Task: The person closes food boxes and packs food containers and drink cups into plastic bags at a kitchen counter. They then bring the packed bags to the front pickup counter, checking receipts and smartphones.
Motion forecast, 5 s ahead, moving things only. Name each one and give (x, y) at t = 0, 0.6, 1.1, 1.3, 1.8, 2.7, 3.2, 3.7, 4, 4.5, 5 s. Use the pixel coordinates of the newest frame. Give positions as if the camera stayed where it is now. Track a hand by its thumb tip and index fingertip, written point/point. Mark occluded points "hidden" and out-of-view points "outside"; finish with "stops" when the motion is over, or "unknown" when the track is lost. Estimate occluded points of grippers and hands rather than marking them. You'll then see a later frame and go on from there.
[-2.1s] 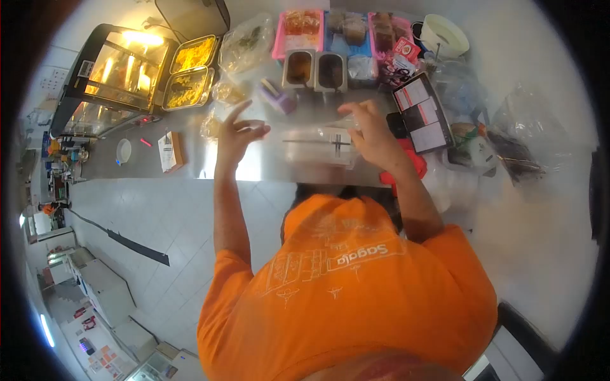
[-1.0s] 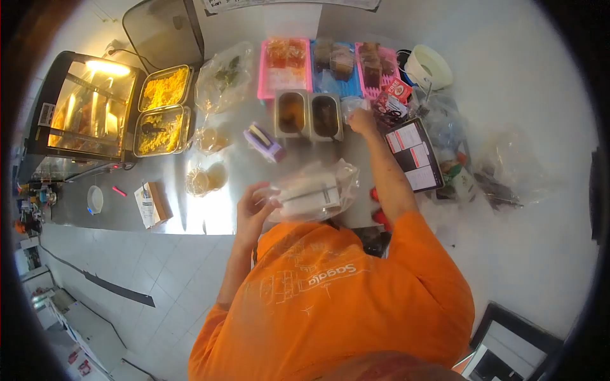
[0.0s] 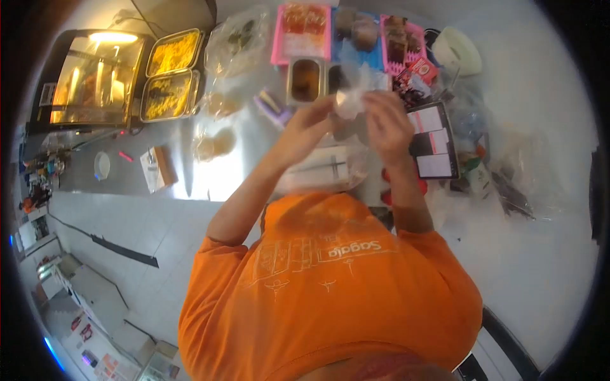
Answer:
clear plastic bag with red and white food boxes: (322, 169) (317, 166) (299, 180) (298, 178) (319, 169) (363, 202) (337, 197) (296, 184) (285, 179) (276, 171) (272, 168)
small clear plastic packet: (351, 100) (268, 173) (277, 170) hidden hidden hidden hidden hidden hidden hidden hidden
left hand: (343, 123)/(339, 93) (265, 189)/(270, 179) (257, 183)/(263, 170) (264, 190)/(258, 159) (310, 175)/(309, 147) (351, 152)/(367, 151) (321, 155)/(343, 138) (251, 158)/(256, 153) (251, 167)/(252, 166) stops
right hand: (367, 110)/(366, 102) (264, 187)/(264, 182) (298, 183)/(301, 179) (345, 188)/(351, 165) (322, 174)/(323, 148) (364, 223)/(367, 229) (331, 237)/(355, 222) (401, 107)/(400, 106) (392, 97)/(391, 97) (391, 93)/(392, 94) (397, 93)/(397, 91)

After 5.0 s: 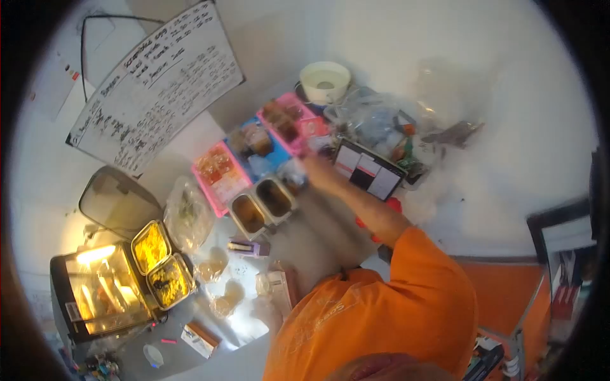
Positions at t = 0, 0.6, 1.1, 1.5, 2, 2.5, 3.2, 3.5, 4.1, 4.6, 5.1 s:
clear plastic bag with red and white food boxes: (276, 289) (291, 304) (375, 356) outside outside outside outside stops
thin cable tie: hidden (342, 295) (406, 367) outside outside outside outside outside outside outside hidden
left hand: (263, 297)/(261, 296) (283, 302)/(282, 295) (365, 361)/(370, 354) outside/(430, 380) outside outside outside stops
right hand: (306, 169)/(305, 167) (346, 302)/(344, 297) (406, 373)/(405, 369) outside outside outside outside outside outside stops

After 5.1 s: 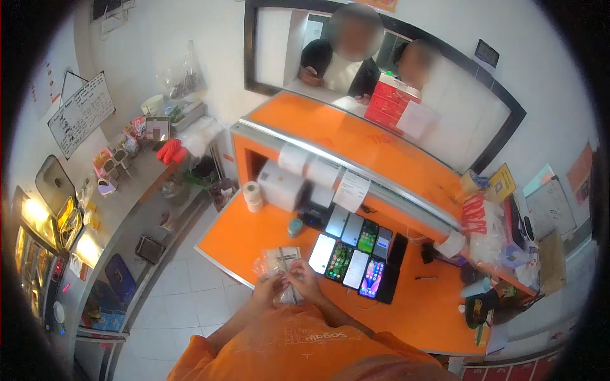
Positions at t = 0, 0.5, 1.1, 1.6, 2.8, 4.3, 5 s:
clear plastic bag with red and white food boxes: (281, 272) (282, 271) (281, 271) (282, 273) (212, 252) (97, 243) (155, 244)
drink cup in a clear plastic bag: hidden hidden hidden hidden hidden (89, 206) (221, 263)
left hand: (280, 274)/(283, 274) (281, 272)/(284, 270) (282, 272)/(284, 271) (282, 272)/(284, 272) (196, 248)/(197, 249) (86, 238)/(88, 243) (140, 235)/(143, 233)
right hand: (287, 276)/(291, 266) (287, 276)/(292, 265) (288, 276)/(291, 264) (289, 277)/(291, 265) (202, 252)/(201, 245) (89, 213)/(87, 203) (209, 263)/(231, 254)

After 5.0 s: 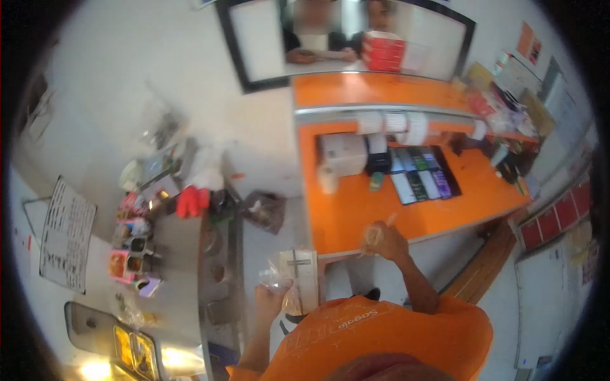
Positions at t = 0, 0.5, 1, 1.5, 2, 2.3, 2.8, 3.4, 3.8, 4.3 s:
clear plastic bag with red and white food boxes: (295, 281) (378, 224) (376, 216) stops
drink cup in a clear plastic bag: (374, 237) (421, 217) (418, 209) (426, 205) (424, 210) (424, 209) (422, 210) (428, 207) stops
left hand: (289, 282)/(285, 279) (383, 215)/(377, 218) (399, 196)/(383, 191) (428, 210)/(424, 202) (419, 212)/(417, 211) (418, 217)/(415, 217) (416, 207)/(412, 208) (425, 200)/(423, 196) (425, 198)/(426, 199) (420, 205)/(417, 205)
right hand: (365, 246)/(374, 224) (421, 230)/(420, 210) (422, 202)/(421, 191) (425, 195)/(422, 194) (422, 195)/(418, 194) (426, 195)/(421, 192) (418, 197)/(414, 195) (433, 202)/(423, 195) (429, 179)/(429, 183) (430, 195)/(424, 196)

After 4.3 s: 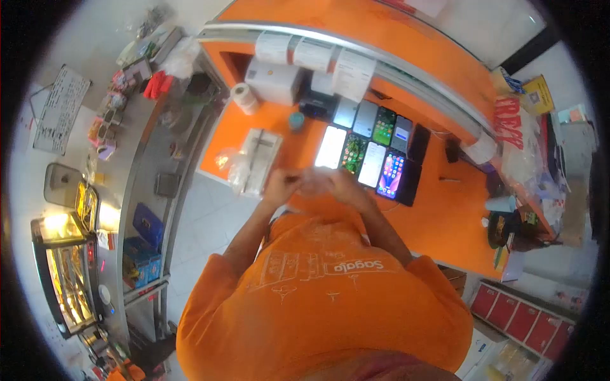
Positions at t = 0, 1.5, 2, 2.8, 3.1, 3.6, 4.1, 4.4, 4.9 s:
clear plastic bag with red and white food boxes: (254, 163) (254, 163) (254, 163) (254, 163) (256, 161) (264, 164) (272, 178) (262, 178) (276, 178)
drink cup in a clear plastic bag: (314, 185) (301, 183) (281, 180) (269, 180) (273, 178) (275, 169) (284, 165) (289, 167) (293, 167)
left hand: (305, 181)/(304, 178) (290, 174)/(293, 173) (277, 172)/(280, 167) (269, 169)/(270, 158) (245, 164)/(246, 149) (257, 165)/(260, 143) (264, 188)/(261, 171) (256, 181)/(249, 163) (266, 172)/(267, 167)
right hand: (318, 177)/(314, 173) (308, 179)/(304, 169) (299, 174)/(298, 171) (284, 176)/(281, 170) (286, 171)/(284, 168) (283, 153)/(284, 151) (291, 160)/(291, 157) (302, 155)/(299, 155) (292, 154)/(293, 151)

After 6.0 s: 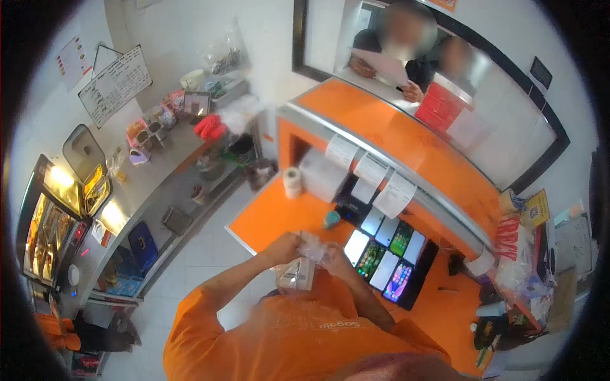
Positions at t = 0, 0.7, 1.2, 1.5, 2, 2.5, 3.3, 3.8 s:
clear plastic bag with red and white food boxes: (298, 267) (296, 270) (302, 267) (306, 269) (306, 268) (309, 268) stops
left hand: (303, 256)/(304, 251) (304, 256)/(305, 248) (309, 247)/(316, 244) (308, 255)/(314, 254) (311, 252)/(316, 246) (309, 259)/(314, 248) (308, 256)/(312, 246) (309, 269)/(311, 250)
right hand: (321, 258)/(318, 250) (311, 259)/(312, 251) (313, 262)/(316, 255) (308, 268)/(309, 262) (314, 265)/(313, 261) (320, 262)/(320, 257) (312, 262)/(322, 254) (325, 257)/(325, 251)

